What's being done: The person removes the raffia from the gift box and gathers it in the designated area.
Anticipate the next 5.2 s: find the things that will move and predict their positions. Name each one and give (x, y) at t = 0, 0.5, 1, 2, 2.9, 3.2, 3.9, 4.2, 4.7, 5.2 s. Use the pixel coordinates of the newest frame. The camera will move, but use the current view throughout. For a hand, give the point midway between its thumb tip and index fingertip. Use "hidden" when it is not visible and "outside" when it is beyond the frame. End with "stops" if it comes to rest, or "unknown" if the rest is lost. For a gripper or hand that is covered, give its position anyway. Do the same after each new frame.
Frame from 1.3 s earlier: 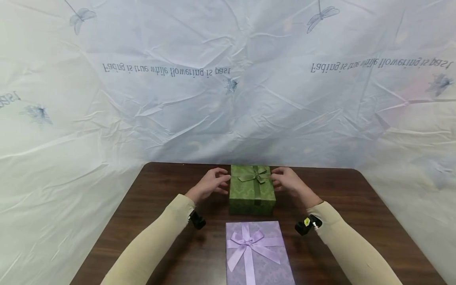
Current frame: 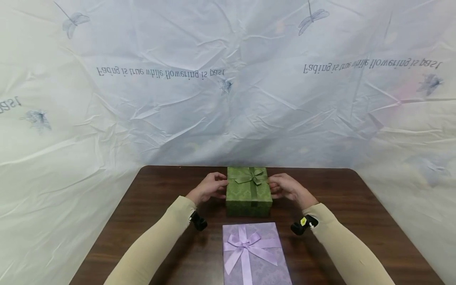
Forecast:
green gift box lid with bow: (249, 185) (248, 185) (248, 184) (247, 183) (247, 182) (247, 181) (246, 177) stops
left hand: (229, 181) (229, 181) (228, 181) (227, 180) (227, 179) (227, 178) (225, 175) (225, 173) stops
right hand: (270, 182) (270, 182) (269, 182) (269, 180) (268, 179) (269, 177) (271, 172) (270, 171) (270, 168) (270, 167)

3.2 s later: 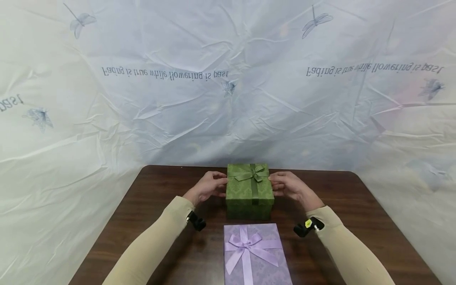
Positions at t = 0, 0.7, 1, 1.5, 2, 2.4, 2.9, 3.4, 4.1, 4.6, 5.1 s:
green gift box lid with bow: (249, 182) (248, 178) (248, 177) (247, 176) (248, 175) (248, 174) (247, 173) (247, 172) (248, 168) stops
left hand: (229, 179) (228, 176) (227, 174) (226, 172) (225, 171) (226, 170) stops
right hand: (271, 178) (273, 174) (272, 173) (272, 170) (272, 168) (274, 167) (274, 166) (274, 166) (276, 164) (279, 165) (280, 169)

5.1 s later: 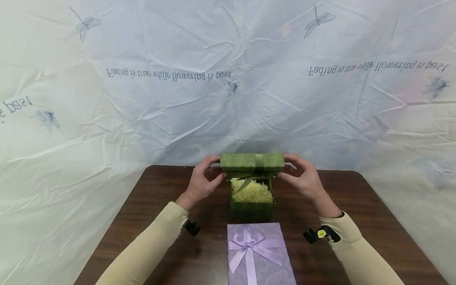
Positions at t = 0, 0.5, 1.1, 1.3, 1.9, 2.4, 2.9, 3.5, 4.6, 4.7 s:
green gift box lid with bow: (252, 165) (253, 169) (256, 175) (255, 176) (255, 177) (254, 176) (255, 178) (254, 176) (257, 180) (257, 181)
left hand: (226, 167) (225, 169) (224, 175) (224, 176) (222, 179) (223, 179) (224, 179) (222, 179) (224, 182) (225, 183)
right hand: (283, 169) (284, 171) (287, 175) (289, 177) (288, 181) (292, 174) (293, 166) (286, 169) stops

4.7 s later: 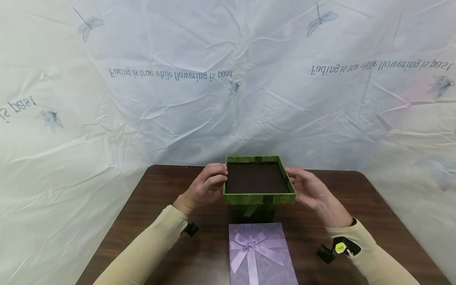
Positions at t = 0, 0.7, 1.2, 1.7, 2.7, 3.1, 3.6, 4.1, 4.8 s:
right hand: (287, 171) (286, 173) (288, 175) (287, 175) (289, 175) (289, 174) (288, 174) (285, 173) (277, 174)

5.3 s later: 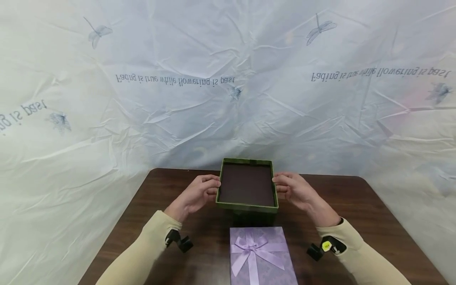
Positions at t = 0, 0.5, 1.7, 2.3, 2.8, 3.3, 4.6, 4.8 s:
green gift box lid with bow: (247, 184) (242, 183) (228, 182) (221, 182) (217, 181) (212, 183) (204, 187) (204, 189)
left hand: (223, 183) (219, 184) (206, 182) (200, 182) (196, 181) (192, 181) (183, 185) (182, 186)
right hand: (275, 178) (271, 178) (255, 174) (247, 175) (242, 176) (237, 178) (229, 181) (228, 182)

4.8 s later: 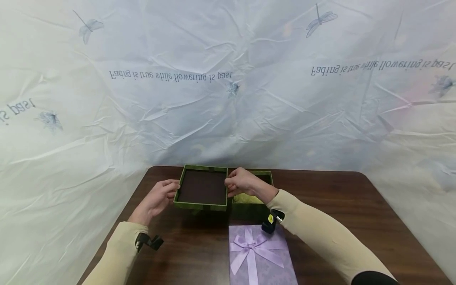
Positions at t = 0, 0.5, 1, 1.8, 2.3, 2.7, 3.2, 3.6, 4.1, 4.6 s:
green gift box lid with bow: (202, 187) (201, 189) (198, 191) (195, 195) (193, 196) (192, 198) (191, 199) (190, 201) stops
left hand: (179, 185) (178, 188) (176, 189) (172, 192) (171, 194) (169, 196) (170, 198) (169, 200) stops
right hand: (226, 180) (224, 183) (219, 187) (219, 190) (217, 190) (216, 190) (213, 193) (212, 194) (208, 191) (207, 191)

